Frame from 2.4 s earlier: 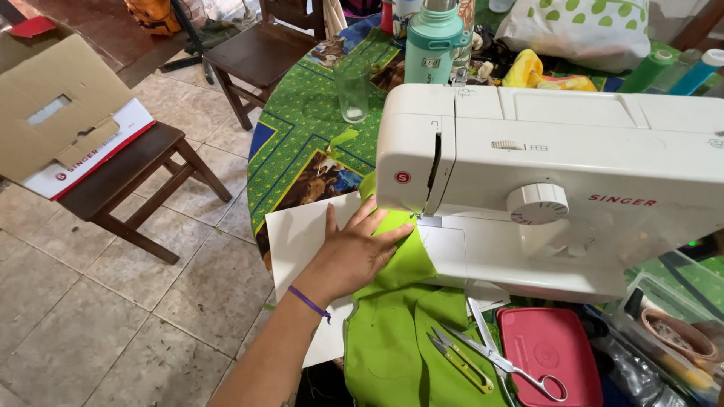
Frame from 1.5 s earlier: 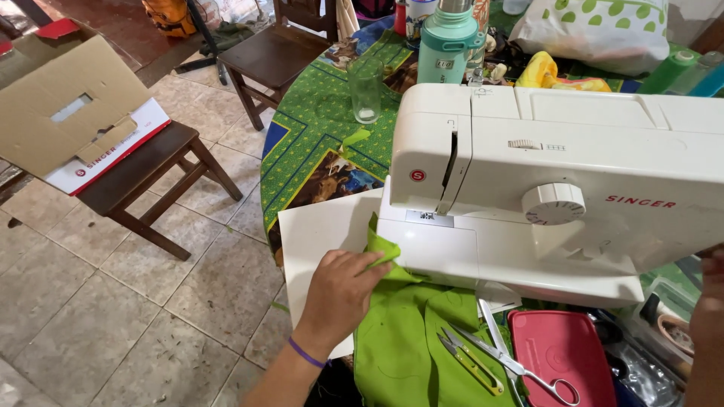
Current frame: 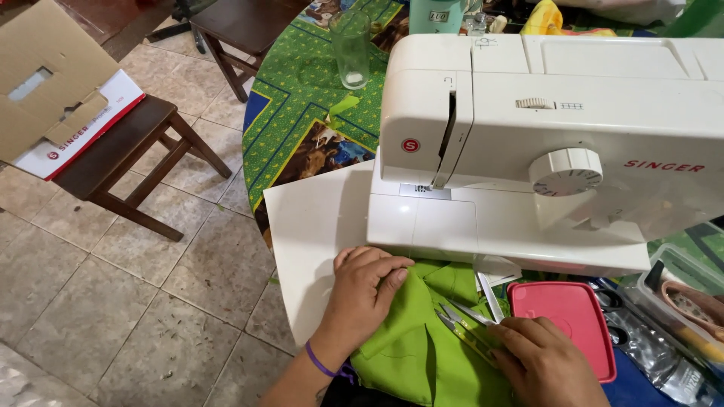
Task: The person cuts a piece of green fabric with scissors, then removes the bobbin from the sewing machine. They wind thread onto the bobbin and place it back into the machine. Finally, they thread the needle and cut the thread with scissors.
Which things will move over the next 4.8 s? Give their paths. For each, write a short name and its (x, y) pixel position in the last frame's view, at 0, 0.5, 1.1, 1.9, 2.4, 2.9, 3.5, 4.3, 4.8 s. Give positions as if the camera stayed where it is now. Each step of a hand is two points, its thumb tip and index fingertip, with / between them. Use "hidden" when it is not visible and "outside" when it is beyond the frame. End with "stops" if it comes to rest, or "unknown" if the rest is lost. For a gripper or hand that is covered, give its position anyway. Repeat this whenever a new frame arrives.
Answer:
yellow thread snips: (466, 335) (466, 335) (466, 335) (466, 335) (466, 335) (466, 335) (458, 330) (435, 290) (419, 291)
left hand: (405, 271)/(412, 265) (392, 293)/(394, 287) (396, 293)/(402, 270) (399, 287)/(409, 268) (396, 288)/(405, 267) (396, 304)/(405, 283) (398, 296)/(404, 274) stops
right hand: (490, 352)/(488, 325) (526, 383)/(524, 349) outside/(520, 348) unknown

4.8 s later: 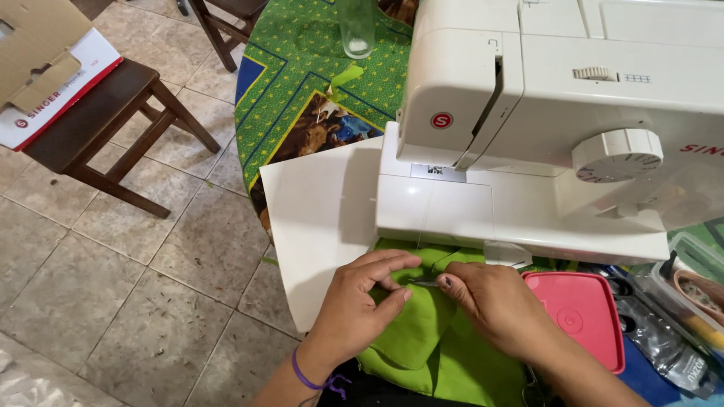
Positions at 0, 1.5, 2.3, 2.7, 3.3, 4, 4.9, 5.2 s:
small green fabric piece: (412, 326) (441, 327) (431, 316) (434, 315) (440, 314) (434, 295) (414, 275) (428, 281)
yellow thread snips: (434, 284) (479, 298) (479, 298) (479, 298) (479, 298) (479, 298) (479, 298) hidden
large silver scissors: (533, 390) (533, 390) (507, 319) (519, 330) (518, 345) (524, 354) (527, 365) (523, 366)
left hand: (409, 291)/(421, 263) (392, 322)/(374, 291) (422, 340)/(423, 310) (421, 334)/(441, 320) (429, 344)/(455, 327) (430, 323)/(426, 273) (412, 304)/(406, 230) (422, 313)/(414, 228)
right hand: (441, 280)/(461, 300) (471, 310)/(454, 305) (511, 344)/(503, 313) (543, 389)/(521, 339) outside/(524, 343) (549, 395)/(543, 347) (551, 390)/(559, 385) unknown

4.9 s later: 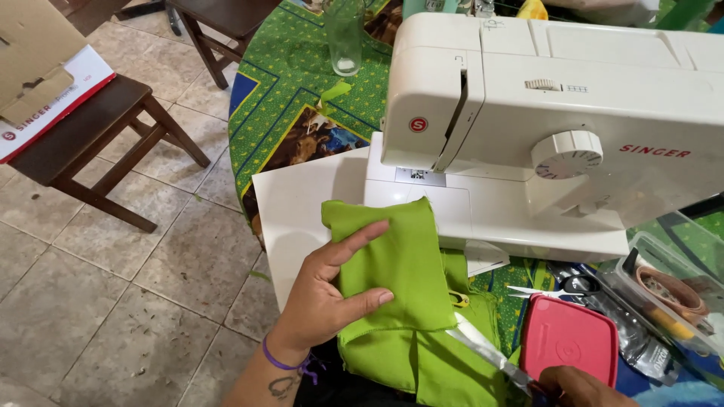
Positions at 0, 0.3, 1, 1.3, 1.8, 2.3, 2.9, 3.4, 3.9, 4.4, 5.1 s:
small green fabric piece: (394, 266) (405, 268) (427, 275) (429, 277) (431, 277) (428, 282) (426, 289) (427, 294) (428, 274) (434, 288) (427, 311)
large silver scissors: (509, 367) (504, 367) (489, 365) (492, 363) (494, 354) (495, 357) (488, 356) (491, 336) (490, 342) (481, 366) (513, 318)
left hand: (392, 292)/(386, 226) (401, 298)/(393, 222) (424, 312)/(423, 244) (427, 314)/(425, 247) (432, 313)/(426, 244) (428, 315)/(424, 245) (429, 321)/(430, 257) (432, 325)/(432, 268) (433, 318)/(426, 255) (441, 327)/(430, 258) (409, 333)/(387, 253)

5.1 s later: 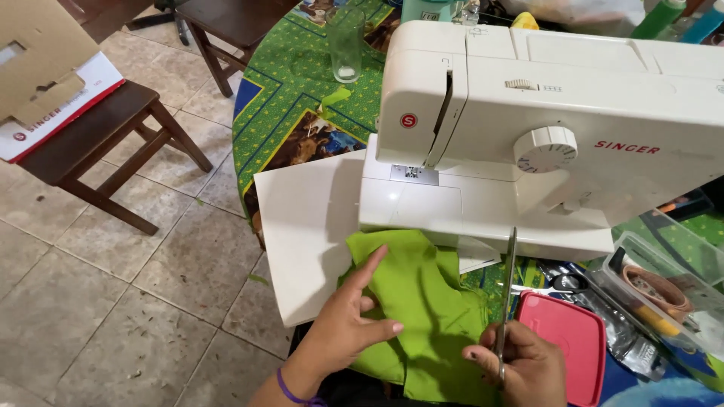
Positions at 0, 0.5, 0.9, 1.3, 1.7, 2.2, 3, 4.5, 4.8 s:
small green fabric piece: (421, 300) (415, 318) (407, 328) (413, 338) (445, 336) (447, 340) (451, 322) (442, 313) (442, 322)
large silver scissors: (505, 311) (489, 349) (423, 381) (485, 380) (517, 353) (498, 350) (525, 349) (541, 341) (541, 341)
left hand: (403, 320)/(383, 245) (395, 344)/(389, 296) (384, 323)/(383, 272) (403, 311)/(417, 271) (458, 269)/(461, 279) (481, 291)/(487, 287) (421, 382)/(413, 364) (405, 302)/(412, 277) (413, 266)/(400, 203)
right hand: (465, 352)/(480, 351) (441, 397)/(471, 367) outside outside (477, 391)/(502, 400) (474, 389)/(497, 392) (507, 391)/(537, 384) (453, 388)/(444, 367) outside/(435, 375)

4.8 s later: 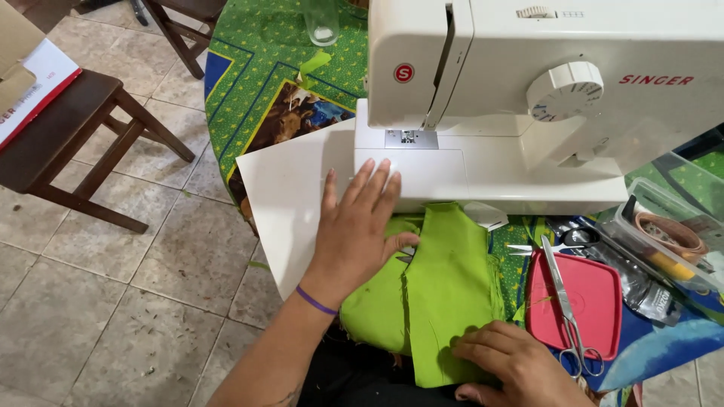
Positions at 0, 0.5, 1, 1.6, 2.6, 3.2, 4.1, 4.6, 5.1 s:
small green fabric piece: (452, 292) (452, 292) (453, 313) (324, 223) (317, 211) stops
white sewing machine accessory tray: (416, 179) (416, 179) (416, 179) (416, 179) (406, 179) (406, 177) (347, 175) (269, 142) (302, 146)
left hand: (418, 237)/(399, 171) (330, 129)/(315, 121) (414, 372)/(433, 317) (296, 171)/(300, 177) (363, 163)/(356, 132) (355, 160)/(356, 129) (302, 150)/(313, 136) (225, 153)/(227, 161) (357, 175)/(326, 128)
right hand: (453, 390)/(451, 346) (457, 386)/(450, 350) (500, 383)/(503, 372) (440, 357)/(439, 347) (438, 275)/(433, 254) (437, 273)/(435, 252) (436, 208)/(439, 168) (440, 206)/(440, 174) (428, 208)/(440, 149)

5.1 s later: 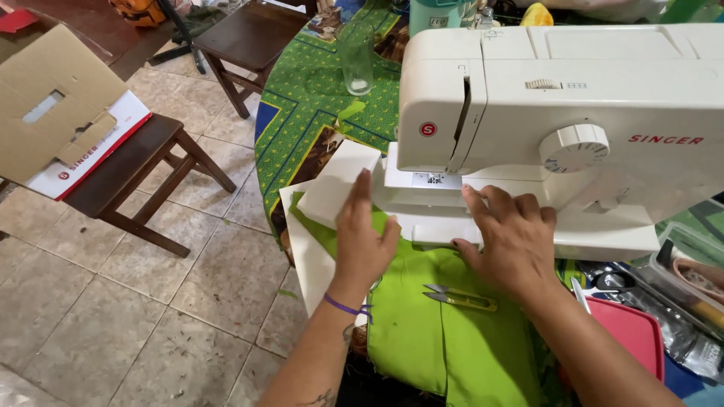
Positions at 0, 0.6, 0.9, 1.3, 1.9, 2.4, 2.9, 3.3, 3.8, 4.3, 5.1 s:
white hinged bobbin cover: (423, 197) (437, 217) (443, 221) stops
metal bobbin case: hidden hidden hidden (429, 201) (490, 313) (503, 338) (508, 344) (495, 336) (469, 337) (481, 336) (481, 336)
bobbin with blue thread: hidden hidden hidden hidden hidden hidden (514, 344) (531, 342) (577, 359) (562, 385) (534, 397)
left hand: (391, 214)/(365, 173) (420, 214)/(419, 203) (431, 209)/(425, 197) (434, 197)/(431, 201) (479, 307)/(483, 307) (510, 357)/(508, 317) (519, 360)/(516, 326) (503, 350)/(499, 325) (474, 349)/(471, 324) outside/(551, 359) outside/(537, 354)
right hand: (457, 246)/(469, 192) (461, 250)/(462, 226) (463, 250)/(462, 225) (462, 250)/(463, 225) (488, 298)/(470, 282) (506, 326)/(493, 316) (516, 345)/(500, 320) (525, 355)/(520, 326) (569, 374)/(575, 345) (554, 388)/(565, 369) (546, 393)/(543, 355)

